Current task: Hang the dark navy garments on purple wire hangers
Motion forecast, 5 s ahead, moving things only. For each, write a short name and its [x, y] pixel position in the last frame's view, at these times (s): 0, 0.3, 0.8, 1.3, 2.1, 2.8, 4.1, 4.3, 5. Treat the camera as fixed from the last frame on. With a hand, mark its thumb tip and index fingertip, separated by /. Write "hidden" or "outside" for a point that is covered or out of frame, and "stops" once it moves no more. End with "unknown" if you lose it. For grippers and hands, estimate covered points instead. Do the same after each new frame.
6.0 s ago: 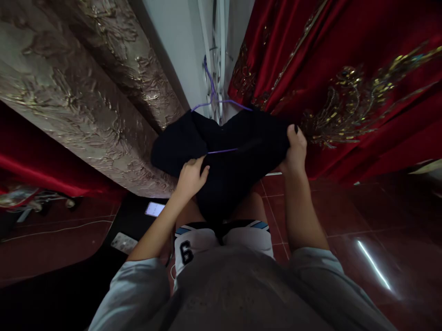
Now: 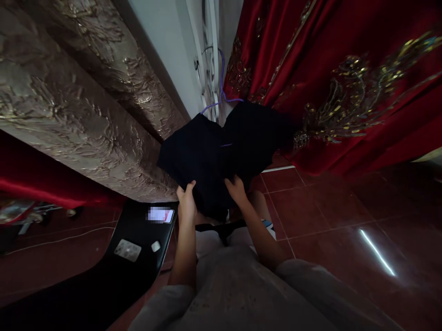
dark navy garment: [220, 154] [224, 149] [221, 144] [215, 152] [224, 153] [226, 184] [231, 160] [233, 155] [232, 145]
purple wire hanger: [222, 103] [222, 103] [222, 103] [222, 103] [222, 103] [222, 103] [222, 103] [222, 103] [232, 84]
left hand: [192, 181]/[185, 174] [223, 191]/[224, 185] [228, 191]/[229, 184] [232, 180]/[231, 177] unknown
right hand: [224, 178]/[225, 178] [229, 179]/[233, 190] [227, 188]/[231, 193] [228, 122]/[225, 136] [221, 162]/[221, 170] [225, 155]/[220, 154] unknown

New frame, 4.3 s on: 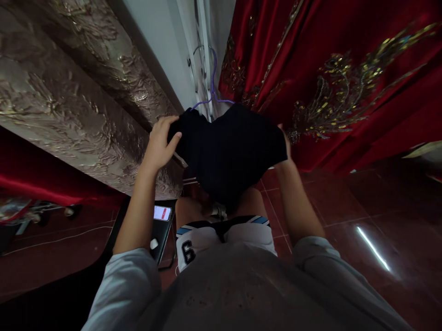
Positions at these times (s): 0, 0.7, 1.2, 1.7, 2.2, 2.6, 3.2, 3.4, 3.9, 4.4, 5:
dark navy garment: [228, 152] [225, 141] [228, 146] [206, 184] [208, 167] [220, 151] [218, 151] [216, 145] [213, 148] [213, 149] [220, 145]
purple wire hanger: [214, 102] [222, 82] [210, 89] [184, 154] [169, 139] [186, 101] [201, 105] stops
left hand: [185, 134]/[182, 117] [200, 124]/[201, 106] [190, 130]/[201, 119] [195, 169]/[203, 163] [157, 146]/[152, 140] [196, 169]/[195, 144] [204, 173]/[205, 166] [212, 178]/[202, 169] [214, 181]/[213, 182] [211, 150]/[210, 138] [167, 154]/[175, 158]

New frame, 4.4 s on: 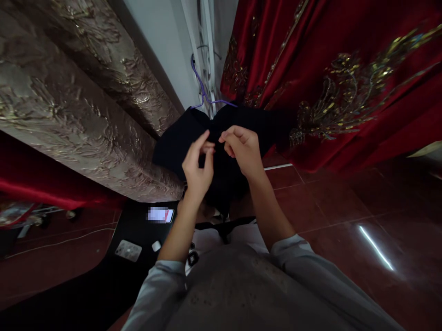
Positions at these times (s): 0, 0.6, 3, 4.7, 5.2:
dark navy garment: [218, 152] [223, 146] [228, 150] [220, 150] [216, 146]
left hand: [215, 153]/[214, 139] [170, 156]/[177, 160] [172, 128]/[174, 126] unknown
right hand: [220, 126]/[222, 142] [214, 167]/[214, 173] [307, 102]/[279, 109] [224, 169]/[228, 167] [221, 180]/[226, 191]

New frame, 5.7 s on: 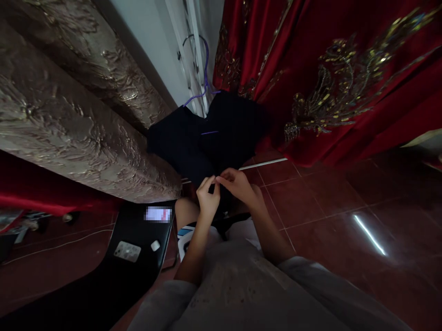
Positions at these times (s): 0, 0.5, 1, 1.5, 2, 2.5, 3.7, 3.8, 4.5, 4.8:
dark navy garment: [211, 140] [208, 142] [216, 155] [223, 136] [220, 183] [210, 173] [225, 148] [228, 148] [189, 194] [185, 197]
purple wire hanger: [206, 96] [206, 96] [206, 96] [206, 96] [206, 96] [206, 96] [206, 96] [206, 96] [171, 172] [148, 179]
left hand: [217, 182]/[220, 179] [219, 182]/[222, 180] [212, 130]/[212, 126] unknown
right hand: [217, 176]/[220, 178] [223, 147]/[221, 151] [216, 129]/[219, 137] [213, 154]/[214, 158] [211, 160]/[213, 165] [232, 138]/[237, 145] [273, 110]/[257, 120] [279, 107]/[271, 120] [231, 149]/[233, 122] unknown

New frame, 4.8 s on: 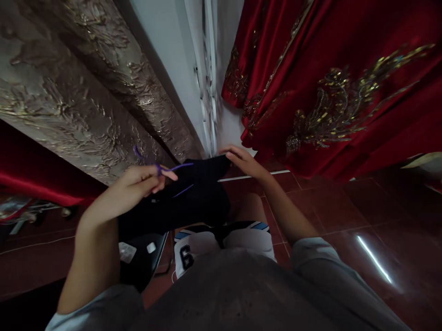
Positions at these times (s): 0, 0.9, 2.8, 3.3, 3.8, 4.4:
dark navy garment: [190, 195] [219, 154] [224, 148] [230, 165] [214, 179] [215, 171]
purple wire hanger: [162, 173] [205, 114] stops
left hand: [166, 158]/[167, 149] [210, 174]/[211, 168] unknown

